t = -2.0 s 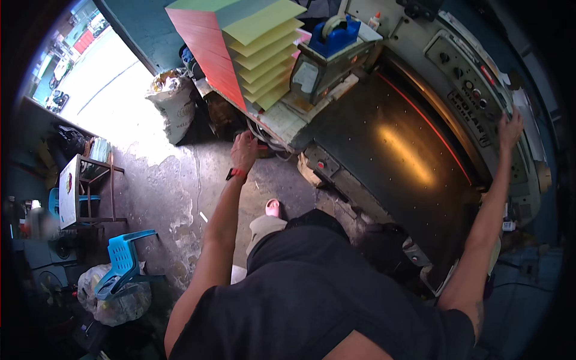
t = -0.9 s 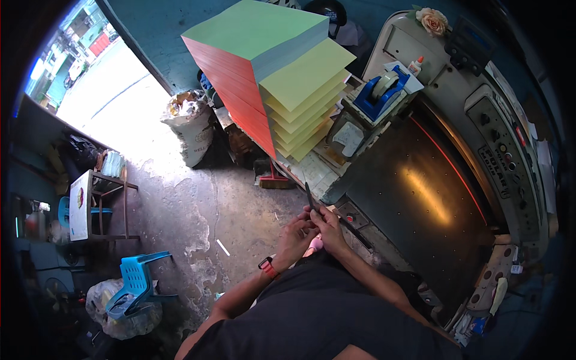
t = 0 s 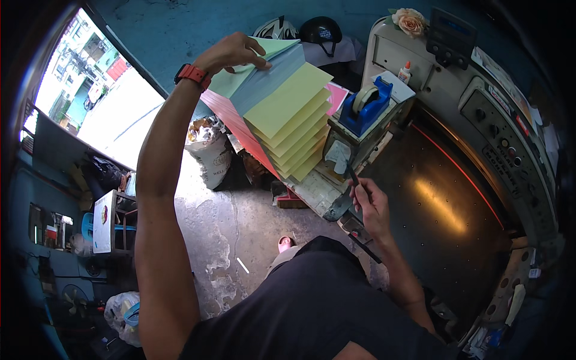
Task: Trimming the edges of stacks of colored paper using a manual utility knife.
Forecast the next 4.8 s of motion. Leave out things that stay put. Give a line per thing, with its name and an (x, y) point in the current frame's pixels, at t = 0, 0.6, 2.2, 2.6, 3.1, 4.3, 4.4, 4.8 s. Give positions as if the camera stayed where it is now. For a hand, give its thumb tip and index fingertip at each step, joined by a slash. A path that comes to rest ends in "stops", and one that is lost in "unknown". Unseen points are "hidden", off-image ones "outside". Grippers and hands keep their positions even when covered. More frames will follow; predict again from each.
black utility knife: (354, 178) (325, 137) (348, 169) (336, 129) (296, 81) (285, 81) (285, 81) (290, 77)
green paper pad with red edge: (248, 61) (238, 67) (238, 64) (224, 73) (220, 79) (218, 82) stops
left hand: (267, 67)/(260, 51) (269, 76)/(261, 53) (258, 62)/(256, 49) (255, 60)/(265, 40) (255, 78)/(260, 54) (256, 76)/(256, 50) unknown
right hand: (358, 186)/(351, 184) (334, 147)/(326, 145) (354, 175)/(345, 172) (347, 137)/(337, 131) (307, 84)/(302, 83) (296, 84)/(292, 84) (297, 84)/(292, 83) (300, 81)/(295, 81)

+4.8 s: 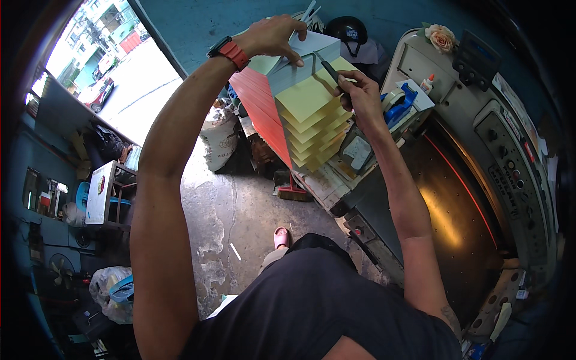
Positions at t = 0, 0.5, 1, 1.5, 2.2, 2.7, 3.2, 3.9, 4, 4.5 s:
black utility knife: (331, 71) (334, 72) (333, 72) (333, 73) (333, 72) (326, 71) (302, 80) (285, 93) (278, 92) (233, 74)
green paper pad with red edge: (265, 61) (265, 62) (264, 61) (265, 61) (264, 61) (272, 56) (276, 51) (275, 51) (273, 50) (260, 49)
left hand: (298, 63)/(300, 38) (298, 64)/(300, 36) (298, 63)/(299, 36) (297, 63)/(298, 36) (297, 62)/(297, 36) (307, 54)/(314, 27) (280, 52)/(285, 30) (267, 65)/(283, 50) (266, 64)/(283, 49) (255, 47)/(274, 45)
right hand: (341, 77)/(335, 76) (343, 77)/(337, 75) (342, 77)/(336, 76) (342, 78)/(336, 76) (342, 78)/(336, 75) (334, 70)/(330, 71) (309, 77)/(308, 82) (291, 94)/(291, 97) (282, 94)/(282, 97) (230, 72)/(235, 75)

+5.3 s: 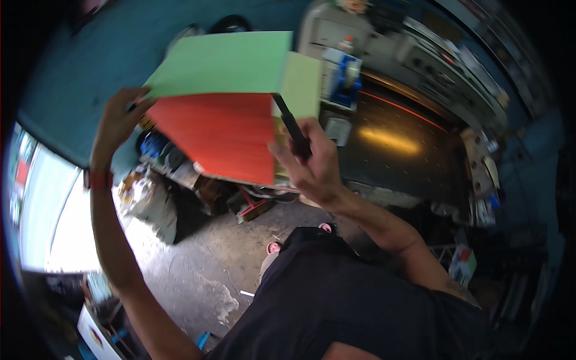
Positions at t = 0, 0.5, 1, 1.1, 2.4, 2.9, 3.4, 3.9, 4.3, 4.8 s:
black utility knife: (292, 126) (275, 60) (454, 168) (458, 180) (460, 200) hidden hidden hidden hidden (449, 204)
green paper pad with red edge: (225, 65) (215, 62) (374, 157) (403, 178) (397, 158) stops
left hand: (148, 99)/(144, 90) (145, 112)/(142, 88) (274, 204)/(281, 189) (344, 212)/(355, 199) (460, 203)/(458, 201) (458, 202)/(457, 197) (456, 199)/(457, 194) (454, 200)/(456, 195) (450, 206)/(453, 201) (453, 199)/(453, 203)
right hand: (267, 142)/(280, 131) (258, 83)/(266, 82) (439, 186)/(436, 180) (447, 193)/(447, 190) (442, 224)/(442, 225) (451, 184)/(447, 183) (452, 180)/(449, 180) (434, 195)/(432, 195) (419, 203)/(416, 205) (443, 220)/(445, 214)

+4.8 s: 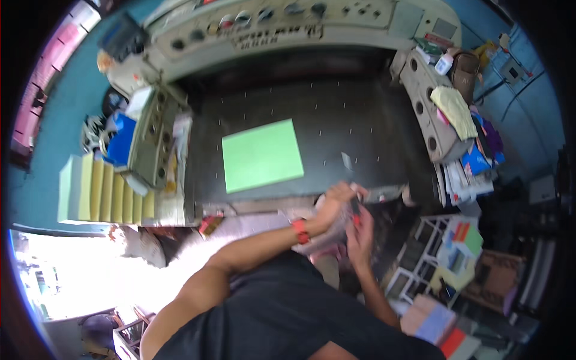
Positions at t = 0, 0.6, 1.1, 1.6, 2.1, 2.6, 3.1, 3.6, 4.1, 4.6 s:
black utility knife: (354, 198) (161, 229) (145, 207) (137, 204) (88, 183) (87, 176) stops
left hand: (354, 191)/(362, 195) (155, 225)/(168, 220) (70, 181)/(62, 177) (73, 181)/(69, 178) (69, 178)/(69, 173) (77, 183)/(74, 174) (75, 186)/(70, 172) stops
right hand: (347, 226)/(357, 213) (165, 237)/(166, 231) (148, 219)/(150, 213) (138, 213)/(140, 206) (94, 187)/(96, 185) (92, 177)/(94, 178) unknown

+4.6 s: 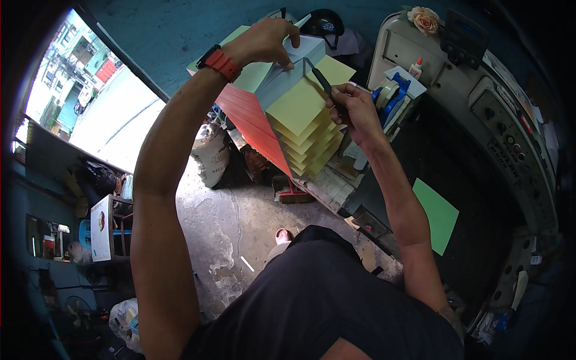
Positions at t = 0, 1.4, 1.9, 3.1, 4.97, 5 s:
black utility knife: (322, 81) (309, 87) (284, 100) (228, 99) (294, 98) (294, 103)
green paper pad with red edge: (250, 67) (253, 65) (260, 64) (237, 61) (234, 78) (232, 84)
left hand: (286, 66)/(292, 45) (291, 54)/(304, 36) (272, 62)/(284, 42) (216, 49)/(232, 43) (172, 88)/(184, 83) (172, 98)/(190, 93)
right hand: (334, 90)/(329, 91) (327, 89)/(321, 89) (296, 101)/(287, 97) (226, 102)/(232, 95) (277, 111)/(284, 114) (278, 124)/(285, 127)

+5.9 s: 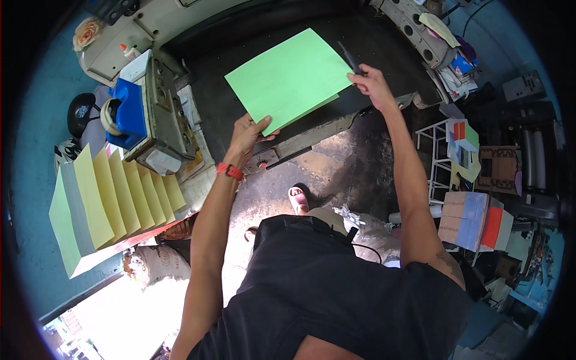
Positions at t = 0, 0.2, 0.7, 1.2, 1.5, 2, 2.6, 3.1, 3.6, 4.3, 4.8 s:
black utility knife: (351, 61) (337, 90) (340, 82) (182, 164) (115, 183) (100, 185) (96, 194) (97, 197) (87, 190) (95, 189) (94, 193)
green paper pad with red edge: (288, 80) (289, 94) (280, 97) stops
green paper pad with red edge: (63, 220) (63, 220) (63, 220) (69, 226) (71, 221) (73, 225) (71, 228) (73, 231) stops
left hand: (271, 119)/(271, 117) (280, 132)/(265, 126) (281, 155)/(271, 141) (74, 200)/(59, 204) (74, 201)/(63, 201) (67, 203)/(64, 200) (80, 211)/(66, 189) (81, 214)/(67, 191) (80, 213)/(68, 191) stops
right hand: (349, 78)/(353, 81) (337, 93)/(341, 89) (344, 91)/(347, 88) (180, 165)/(181, 160) (129, 185)/(132, 181) (111, 185)/(115, 182) (105, 191)/(110, 188) (105, 194)/(110, 191) (96, 189)/(101, 187) (102, 186)/(106, 185) (101, 190)/(105, 188)

